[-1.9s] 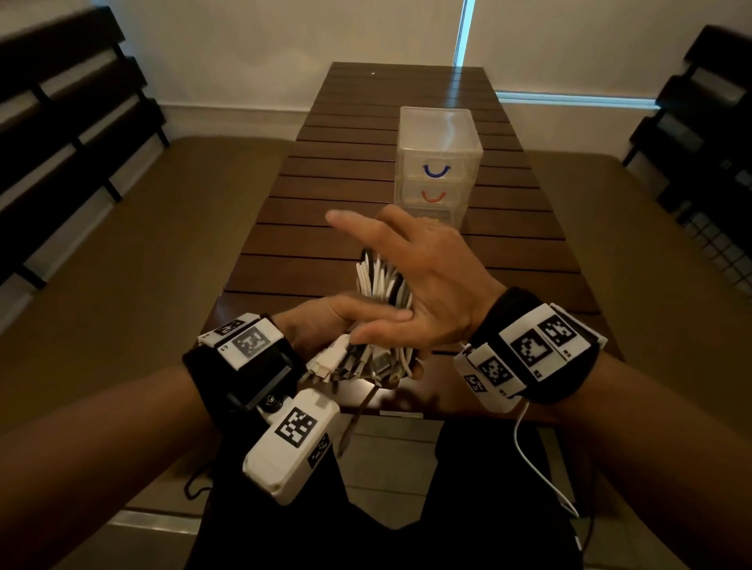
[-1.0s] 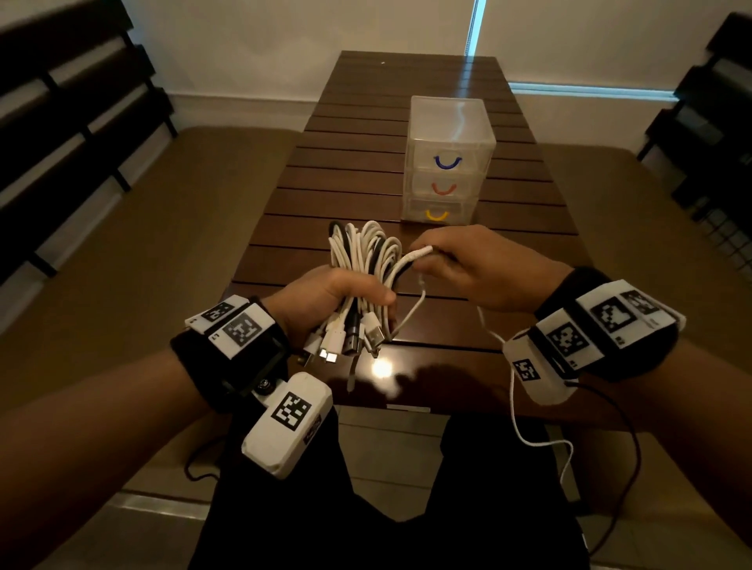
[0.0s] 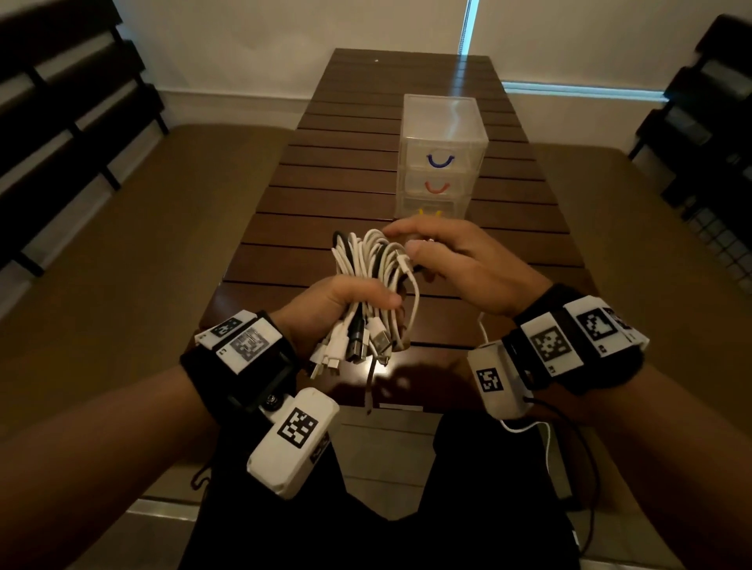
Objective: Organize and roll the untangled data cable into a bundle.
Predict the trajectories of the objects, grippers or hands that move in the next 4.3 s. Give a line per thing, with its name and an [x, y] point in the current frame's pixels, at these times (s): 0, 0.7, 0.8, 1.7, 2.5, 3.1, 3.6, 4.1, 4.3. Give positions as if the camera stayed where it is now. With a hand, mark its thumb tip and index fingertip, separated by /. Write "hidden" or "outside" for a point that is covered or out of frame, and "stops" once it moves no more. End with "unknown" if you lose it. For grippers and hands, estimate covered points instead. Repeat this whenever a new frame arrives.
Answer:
bundle of white and black data cables: [369, 294] [378, 285] [378, 288] [382, 291] [391, 292] [394, 303] [287, 214] [327, 265] [331, 271]
left hand: [400, 313]/[408, 321] [408, 296]/[419, 286] [402, 302]/[417, 291] [417, 308]/[425, 274] [420, 335]/[443, 309] [424, 326]/[440, 312] [320, 219]/[325, 209] [352, 276]/[373, 286] [352, 288]/[385, 275]
right hand: [404, 245]/[381, 230] [370, 220]/[384, 234] [376, 222]/[390, 243] [396, 212]/[393, 225] [377, 219]/[394, 231] [383, 184]/[374, 233] [367, 298]/[369, 320] [357, 242]/[365, 243] [366, 238]/[372, 240]

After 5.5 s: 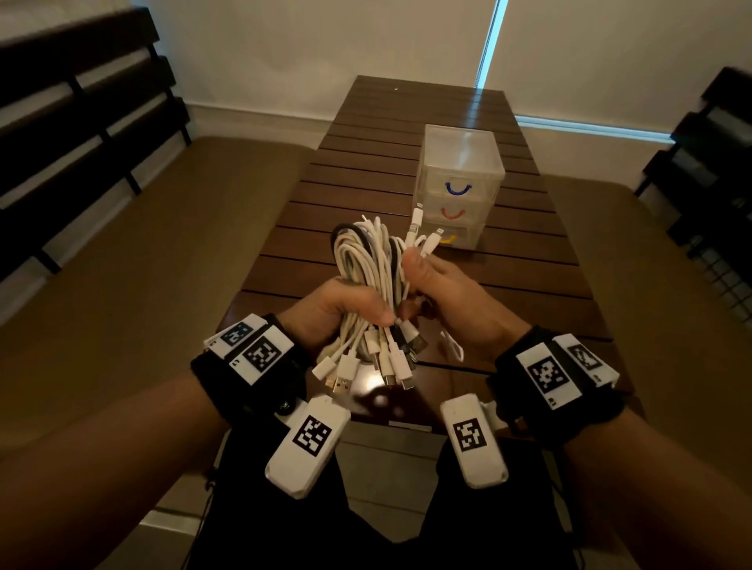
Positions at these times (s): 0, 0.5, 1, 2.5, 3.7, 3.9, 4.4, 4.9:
bundle of white and black data cables: [371, 296] [372, 297] [371, 286] [360, 240] [380, 290] [382, 297] [381, 317] [387, 318]
left hand: [391, 324]/[418, 300] [398, 311]/[420, 289] [387, 300]/[415, 270] [389, 250]/[404, 237] [394, 312]/[418, 300] [392, 323]/[411, 318] [390, 346]/[411, 332] [391, 348]/[408, 340]
right hand: [405, 257]/[372, 277] [410, 255]/[385, 270] [413, 250]/[401, 298] [421, 298]/[409, 300] [423, 253]/[418, 253] [430, 261]/[420, 261] [427, 278]/[416, 276] [443, 278]/[427, 277]

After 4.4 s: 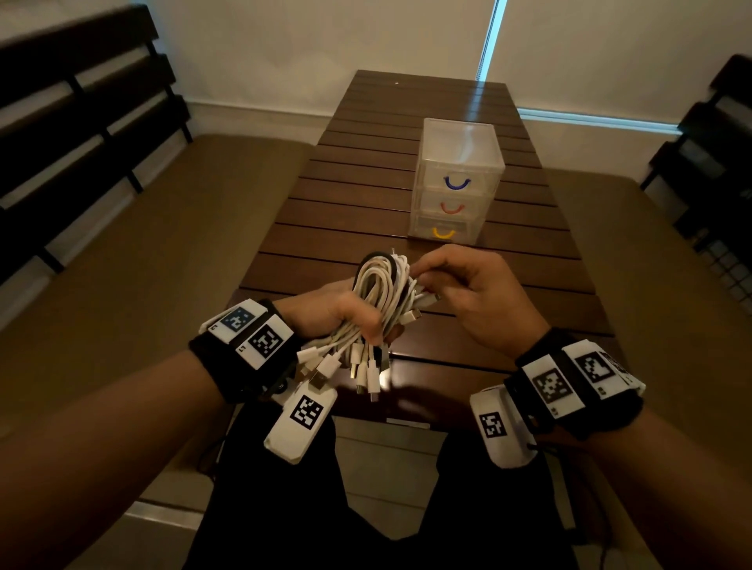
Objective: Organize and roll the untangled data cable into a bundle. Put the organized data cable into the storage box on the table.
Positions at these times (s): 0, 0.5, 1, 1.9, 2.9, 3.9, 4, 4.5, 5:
bundle of white and black data cables: [376, 314] [382, 314] [387, 308] [359, 269] [401, 330] [434, 185] [438, 186] [438, 180] [446, 193]
clear drawer with yellow handle: [445, 230] [445, 230] [445, 230] hidden hidden [447, 233] [448, 231] [446, 226] [440, 258]
left hand: [384, 343]/[406, 328] [385, 345]/[403, 337] [399, 337]/[420, 324] [382, 287]/[408, 263] [422, 316]/[442, 308] [443, 203]/[450, 166] [446, 203]/[451, 168] [444, 201]/[449, 166] [451, 210]/[445, 186]
right hand: [423, 273]/[412, 272] [438, 274]/[422, 272] [447, 265]/[423, 262] [387, 249]/[386, 220] [393, 218]/[407, 275] [437, 237]/[436, 241] [439, 238]/[440, 236] [457, 231]/[460, 221] [452, 268]/[456, 267]

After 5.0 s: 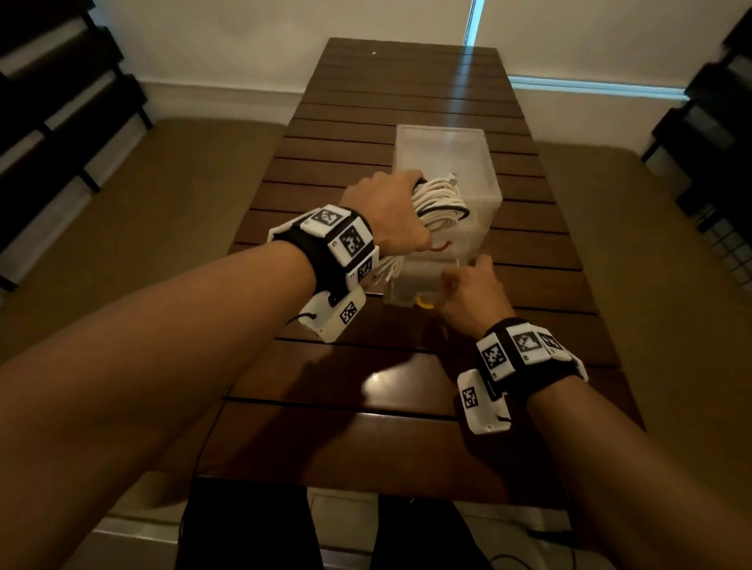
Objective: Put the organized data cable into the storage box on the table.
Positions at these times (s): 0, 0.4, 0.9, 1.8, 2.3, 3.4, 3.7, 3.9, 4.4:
bundle of white and black data cables: [425, 217] [384, 278] [384, 283] [403, 313] [415, 335] [439, 340] [437, 349] [451, 338] [437, 306]
clear plastic drawer storage box: [445, 200] [403, 252] [402, 265] stops
clear drawer with yellow handle: [423, 286] [391, 369] [392, 383] [391, 451] stops
left hand: [431, 241]/[424, 207] [392, 301]/[376, 258] [391, 306]/[373, 262] [430, 325]/[387, 238] [422, 390]/[412, 292] [405, 358]/[410, 289] [400, 371]/[373, 323] [403, 361]/[371, 349] [377, 374]/[392, 373]
right hand: [436, 297]/[441, 296] [393, 389]/[414, 376] [416, 391]/[418, 384] [401, 327]/[379, 316] [388, 321]/[384, 313] [402, 340]/[394, 304] [398, 355]/[393, 328] [410, 340]/[414, 323] [389, 315]/[395, 295]

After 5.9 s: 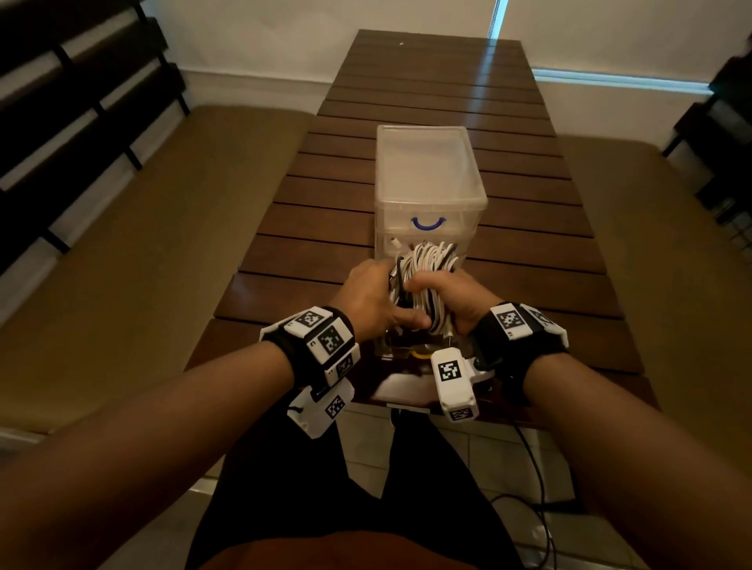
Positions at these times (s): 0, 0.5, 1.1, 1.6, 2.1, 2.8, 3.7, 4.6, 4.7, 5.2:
bundle of white and black data cables: [425, 282] [419, 290] [421, 290] [422, 297] [434, 292] [443, 294] [427, 293] [413, 295] stops
left hand: [431, 320]/[415, 275] [407, 300]/[404, 266] [426, 320]/[413, 285] [437, 322]/[432, 254] [455, 325]/[437, 250] [469, 324]/[437, 253] [441, 308]/[428, 297] [413, 307]/[395, 314] [413, 307]/[396, 316] [408, 274]/[401, 262]
right hand: [405, 289]/[398, 273] [394, 257]/[432, 254] [424, 258]/[442, 260] [433, 251]/[463, 263] [453, 244]/[464, 265] [451, 283]/[451, 258] [432, 290]/[428, 265] [401, 320]/[408, 273] stops

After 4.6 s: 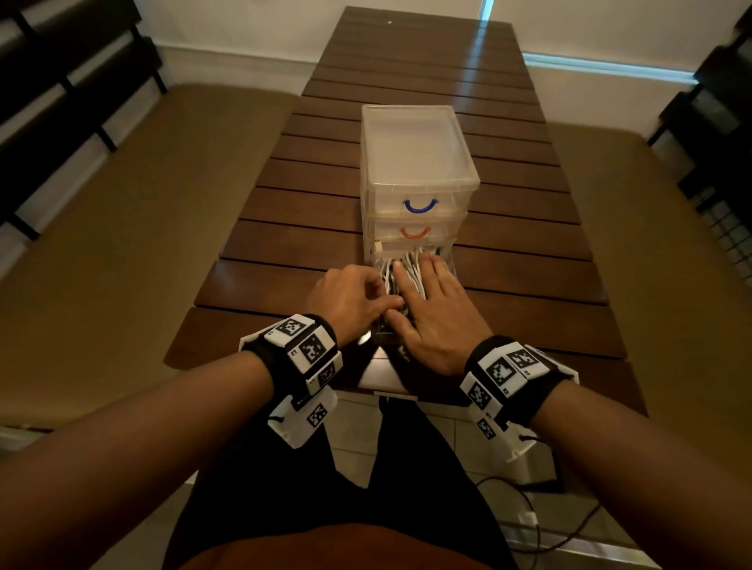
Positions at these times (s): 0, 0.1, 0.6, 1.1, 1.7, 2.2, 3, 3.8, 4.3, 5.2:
bundle of white and black data cables: [402, 282] [404, 281] [402, 285] [403, 280] [400, 284] [396, 274] [399, 271] [391, 265] [392, 262] [390, 255]
clear drawer with yellow handle: [409, 311] [409, 311] [409, 311] [409, 311] [409, 311] [407, 294] [406, 293] [396, 286] [396, 277] [395, 268]
left hand: [402, 294]/[384, 301] [402, 294]/[385, 303] [397, 261]/[389, 249] [394, 263]/[395, 266] [418, 185]/[425, 134] [401, 191]/[422, 158] [399, 201]/[420, 158] [397, 182]/[414, 156] stops
right hand: [390, 307]/[397, 259] [389, 308]/[398, 259] [387, 308]/[400, 258] [391, 306]/[399, 258] [388, 304]/[399, 256] [386, 291]/[396, 253] [390, 277]/[399, 246] [387, 273]/[400, 257] [408, 270]/[410, 261] [398, 273]/[393, 257]

